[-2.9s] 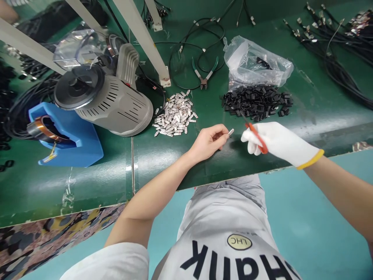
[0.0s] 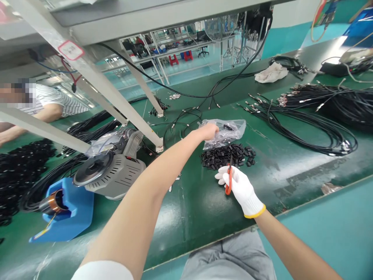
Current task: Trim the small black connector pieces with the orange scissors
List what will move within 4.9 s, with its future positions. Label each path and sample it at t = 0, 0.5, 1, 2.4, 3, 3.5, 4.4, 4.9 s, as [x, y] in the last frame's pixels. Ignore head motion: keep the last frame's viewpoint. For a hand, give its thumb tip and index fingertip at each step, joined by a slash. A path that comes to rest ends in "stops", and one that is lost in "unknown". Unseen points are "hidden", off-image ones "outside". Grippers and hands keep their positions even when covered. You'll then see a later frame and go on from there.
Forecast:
orange-handled scissors: [229, 178] [228, 179] [227, 179] [221, 185] [218, 190] [217, 198] [213, 197] [214, 200]
clear plastic bag of parts: [225, 132] [224, 133] [224, 134] [217, 135] stops
small black connector piece: hidden hidden hidden hidden [202, 191] [198, 197] stops
right hand: [223, 175]/[221, 172] [222, 175]/[220, 171] [221, 176]/[220, 171] [213, 184]/[214, 177] [209, 192]/[211, 185] [214, 205]/[224, 197] [210, 202]/[221, 195] [210, 206]/[224, 199]

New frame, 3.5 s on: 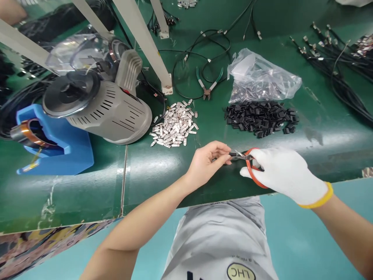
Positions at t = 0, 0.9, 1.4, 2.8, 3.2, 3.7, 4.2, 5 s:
orange-handled scissors: [249, 162] [246, 161] [246, 164] [242, 163] stops
right hand: [245, 169]/[257, 163] [244, 165]/[257, 161] [241, 170]/[261, 166] [234, 171]/[252, 164] [234, 168]/[251, 163] [233, 168]/[251, 164] [235, 167]/[251, 164] [232, 166]/[249, 164]

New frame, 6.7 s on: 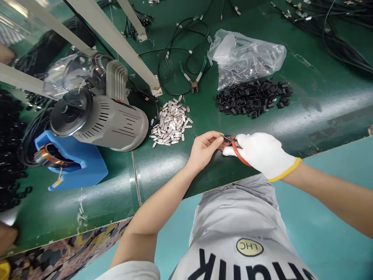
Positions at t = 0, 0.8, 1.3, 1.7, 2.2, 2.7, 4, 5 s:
orange-handled scissors: [235, 145] [237, 148] [248, 139] [254, 136] [260, 142] [258, 144] [252, 143] [244, 152]
small black connector piece: hidden hidden hidden [230, 143] [237, 149] [235, 151] [229, 142] [228, 150]
left hand: [226, 138]/[225, 139] [226, 139]/[227, 140] [226, 141]/[229, 137] [218, 135]/[222, 127] [184, 98]/[184, 98] [194, 88]/[198, 91] [228, 141]/[224, 151] [226, 149]/[228, 154]
right hand: [225, 150]/[245, 148] [227, 150]/[242, 152] [229, 142]/[233, 143] [234, 142]/[237, 142] [241, 149]/[242, 145] [239, 150]/[240, 146] [235, 145]/[237, 142] [239, 162]/[255, 150]

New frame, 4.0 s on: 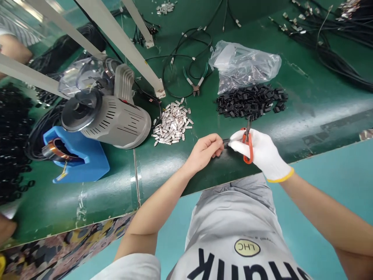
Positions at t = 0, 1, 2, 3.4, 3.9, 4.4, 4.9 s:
orange-handled scissors: [248, 143] [241, 152] [238, 153] [239, 153] [235, 154] stops
small black connector piece: [226, 142] [225, 149] [226, 149] [227, 148] [225, 149] [225, 146] [224, 145]
left hand: [225, 140]/[221, 150] [223, 148]/[225, 152] [223, 148]/[225, 151] [225, 147]/[227, 148] stops
right hand: [232, 144]/[234, 141] [235, 161]/[251, 151] [233, 159]/[249, 152] [232, 158]/[250, 151] [229, 158]/[245, 151] [228, 155]/[244, 151] [225, 155]/[244, 152]

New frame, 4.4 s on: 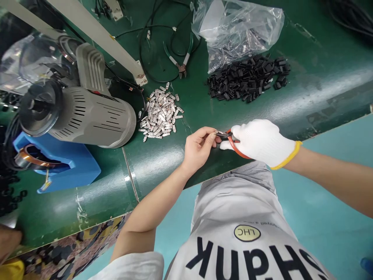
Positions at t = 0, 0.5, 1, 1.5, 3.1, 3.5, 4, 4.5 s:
orange-handled scissors: [232, 141] [231, 141] [233, 140] [258, 123] [211, 125] [215, 126] [227, 113] [230, 109]
small black connector piece: [220, 135] [219, 134] [221, 133] [195, 122] hidden hidden hidden hidden
left hand: [218, 134]/[218, 134] [220, 134]/[220, 136] [221, 134]/[221, 134] [191, 122]/[195, 127] [162, 65]/[161, 65] [216, 70]/[220, 68] [207, 116]/[208, 110] [202, 120]/[203, 119]
right hand: [224, 144]/[242, 138] [221, 145]/[242, 139] [224, 145]/[241, 138] [232, 124]/[231, 128] [203, 129]/[207, 127] [207, 130]/[208, 127] [211, 116]/[211, 110] [210, 114]/[210, 111]

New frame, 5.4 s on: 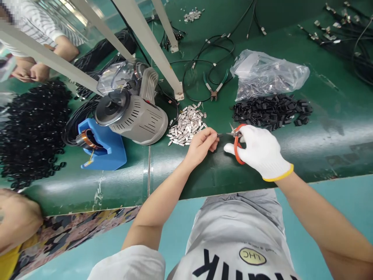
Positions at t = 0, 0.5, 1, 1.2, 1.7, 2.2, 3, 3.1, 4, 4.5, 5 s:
orange-handled scissors: [238, 142] [238, 147] [237, 148] [236, 149] [239, 150] [239, 150] [237, 152] [237, 152] [238, 153] [239, 153] [244, 155]
small black connector piece: [220, 136] [222, 147] [222, 148] [222, 149] [222, 149] [222, 147] [223, 148] [223, 148] [223, 147] [224, 146] [225, 143]
left hand: [219, 134]/[217, 142] [220, 139]/[215, 148] [220, 142]/[217, 150] [222, 143]/[217, 150] [223, 143]/[217, 150] [223, 142]/[218, 149] [224, 142]/[220, 150] [225, 142]/[220, 150] [225, 143]/[220, 150] [225, 142]/[220, 150] [226, 141]/[223, 148]
right hand: [229, 146]/[237, 137] [232, 151]/[247, 145] [232, 154]/[247, 146] [231, 156]/[247, 146] [234, 156]/[251, 148] [236, 153]/[254, 151] [232, 157]/[250, 149] [232, 157]/[250, 149] [229, 157]/[249, 154] [232, 157]/[250, 152] [231, 155]/[250, 160]

